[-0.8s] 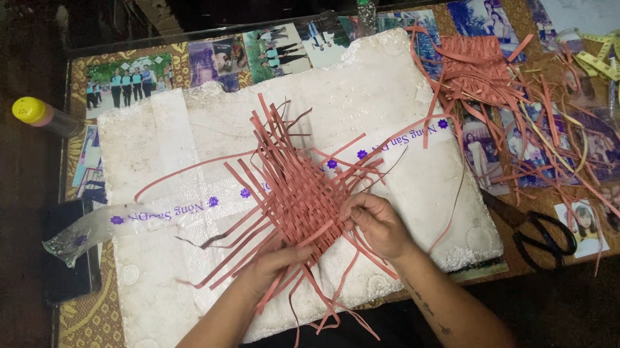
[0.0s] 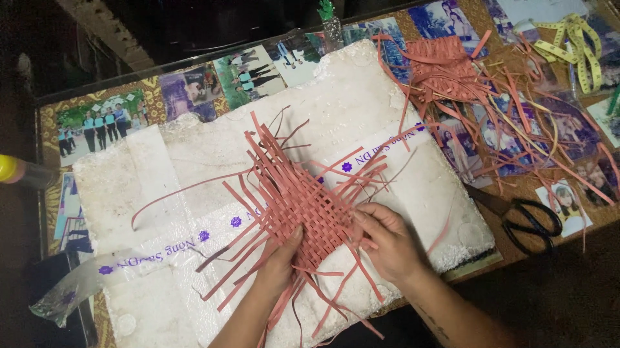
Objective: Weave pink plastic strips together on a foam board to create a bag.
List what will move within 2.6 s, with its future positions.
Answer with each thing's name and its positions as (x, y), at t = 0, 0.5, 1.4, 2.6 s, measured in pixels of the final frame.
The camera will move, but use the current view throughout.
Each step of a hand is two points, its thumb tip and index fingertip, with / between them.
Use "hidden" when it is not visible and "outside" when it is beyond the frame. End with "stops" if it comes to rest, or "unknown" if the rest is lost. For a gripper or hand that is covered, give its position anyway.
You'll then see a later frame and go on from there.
left hand: (299, 230)/(312, 222) (308, 233)/(325, 223) (312, 231)/(320, 221) (311, 238)/(323, 228)
right hand: (357, 219)/(351, 222) (338, 222)/(332, 220) (341, 216)/(344, 227) (337, 219)/(339, 224)

